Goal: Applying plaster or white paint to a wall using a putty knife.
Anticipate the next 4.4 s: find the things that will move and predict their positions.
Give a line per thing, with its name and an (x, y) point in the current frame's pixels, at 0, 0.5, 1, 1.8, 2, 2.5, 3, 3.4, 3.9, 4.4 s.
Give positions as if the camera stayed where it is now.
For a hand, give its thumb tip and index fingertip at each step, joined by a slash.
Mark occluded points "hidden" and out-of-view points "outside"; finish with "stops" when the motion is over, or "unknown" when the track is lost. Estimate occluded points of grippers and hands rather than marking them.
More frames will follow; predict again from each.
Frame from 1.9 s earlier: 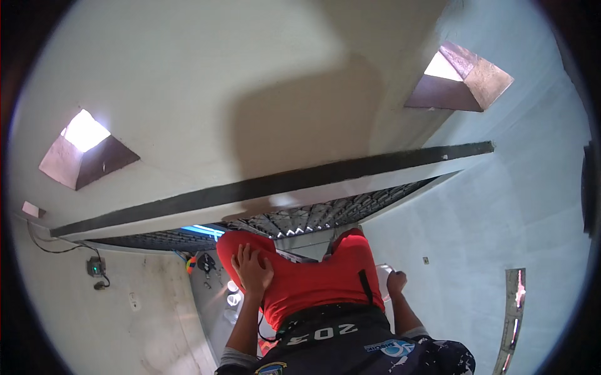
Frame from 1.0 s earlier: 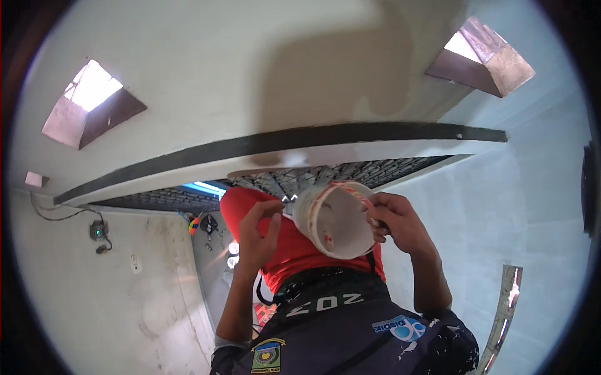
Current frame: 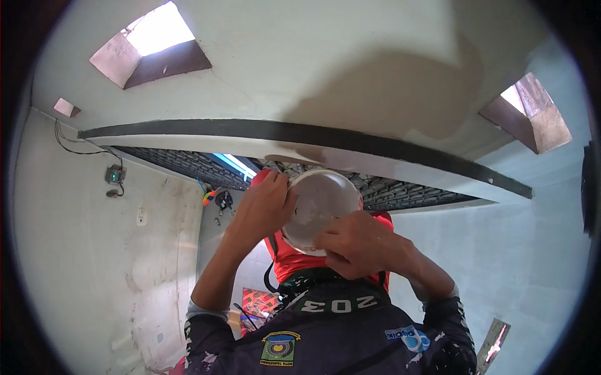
white plastic paint bucket: (321, 210) (304, 224) (308, 227) (312, 228) (312, 229) (310, 230) (310, 229) (313, 228) (302, 223) (313, 221)
paint-covered flat brush: (327, 222) (316, 226) (322, 228) (314, 206) (311, 215) (303, 238) (304, 225) (305, 215) (317, 218) (331, 222)
left hand: (293, 188)/(285, 183) (275, 206)/(263, 208) (289, 192)/(277, 196) (290, 192)/(280, 198) (292, 193)/(280, 199) (287, 193)/(277, 200) (289, 192)/(278, 200) (290, 193)/(278, 197) (286, 187)/(275, 189) (294, 183)/(280, 189)
right hand: (333, 251)/(323, 245) (337, 282)/(323, 277) (336, 279)/(326, 271) (317, 231)/(318, 230) (300, 224)/(299, 222) (312, 246)/(310, 240) (308, 236)/(309, 232) (311, 238)/(313, 235) (289, 240)/(285, 235) (346, 236)/(350, 229)

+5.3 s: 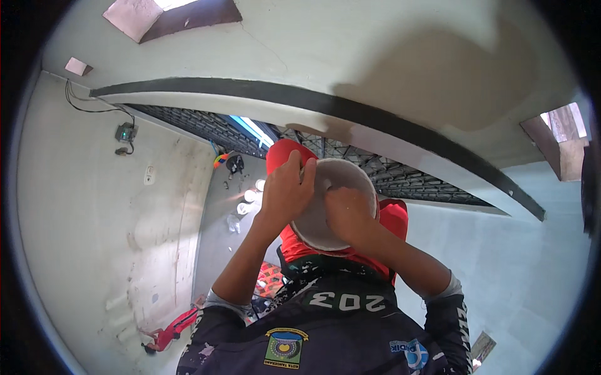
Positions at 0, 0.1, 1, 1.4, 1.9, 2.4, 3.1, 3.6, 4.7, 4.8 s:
paint-covered flat brush: (328, 187) (328, 186) (319, 202) (315, 210) (318, 200) (318, 200) (319, 200) (304, 223) (308, 226) (310, 228)
right hand: (331, 208)/(331, 205) (329, 209)/(329, 208) (313, 213)/(315, 208) (318, 212)/(322, 209) (325, 206)/(330, 203) (311, 208)/(305, 206) (327, 207)/(327, 204) (321, 234)/(321, 227) (330, 255)/(324, 243) (336, 255)/(329, 242)

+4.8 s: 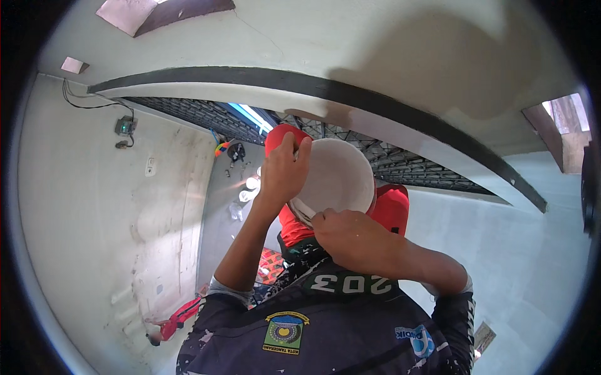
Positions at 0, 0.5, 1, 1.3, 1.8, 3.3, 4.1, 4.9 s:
white plastic paint bucket: (331, 184) (331, 185) (332, 183) (331, 185) (331, 185) (325, 182) (310, 180) (312, 177)
paint-covered flat brush: (308, 212) (326, 210) (337, 205) (334, 199) (335, 195) (371, 194) (507, 156) (486, 162)
left hand: (307, 138)/(295, 149) (310, 138)/(298, 147) (312, 137)/(298, 146) (312, 139)/(300, 148) (312, 139)/(299, 147) (305, 137)/(294, 142) (292, 134)/(287, 141) (294, 133)/(290, 141)
right hand: (334, 239)/(327, 226) (355, 224)/(348, 213) (358, 222)/(355, 212) (362, 219)/(355, 207) (362, 215)/(356, 205) (400, 217)/(390, 205) (512, 170)/(504, 172) (489, 174)/(483, 176)

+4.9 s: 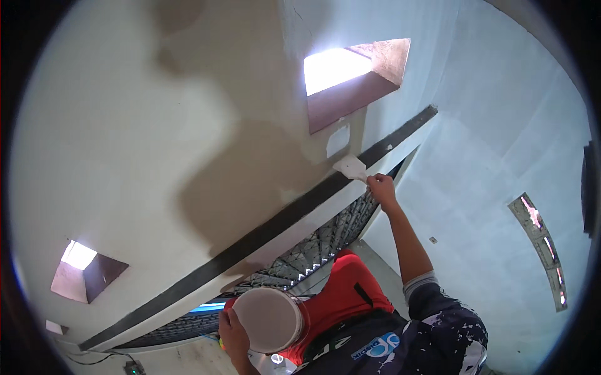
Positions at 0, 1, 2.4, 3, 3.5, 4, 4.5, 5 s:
paint-covered flat brush: (356, 172) (352, 172) (388, 108) (385, 112) (383, 118) (387, 122) (392, 119) (387, 115)
right hand: (367, 174)/(366, 181) (364, 175)/(364, 182) (405, 121)/(403, 127) (400, 119)/(401, 128) (396, 122)/(396, 132) (399, 125)/(398, 133) (406, 122)/(405, 130) (404, 126)/(402, 132)

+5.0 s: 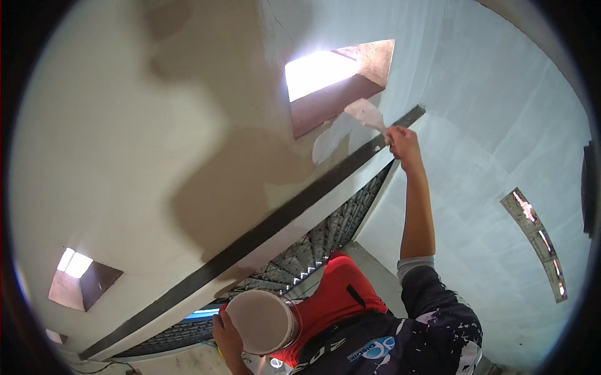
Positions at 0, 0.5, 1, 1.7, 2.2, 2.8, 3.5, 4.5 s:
paint-covered flat brush: (371, 116) (358, 155) (356, 123) (348, 135) (344, 151) (344, 151) (340, 135) (341, 148)
right hand: (389, 127)/(387, 133) (371, 158)/(369, 166) (367, 124)/(367, 132) (360, 138)/(360, 148) (358, 152)/(358, 160) (359, 152)/(358, 161) (354, 141)/(353, 149) (354, 157)/(353, 165)

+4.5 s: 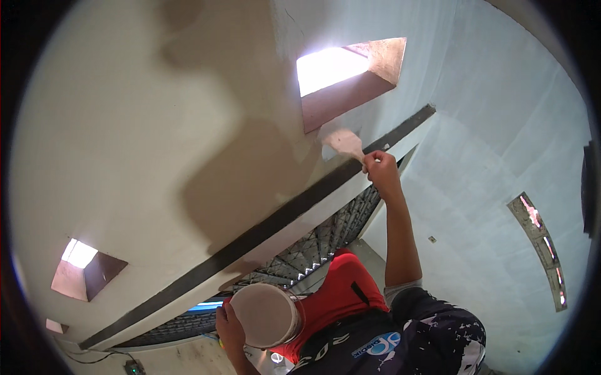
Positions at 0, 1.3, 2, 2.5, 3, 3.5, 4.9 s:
paint-covered flat brush: (350, 145) (342, 130) (337, 149) (327, 144) (328, 143) (342, 179) (340, 186)
right hand: (363, 154)/(362, 162) (362, 144)/(360, 152) (352, 160)/(351, 167) (345, 155)/(343, 161) (346, 155)/(344, 161) (353, 189)/(352, 192) (352, 198)/(356, 193)

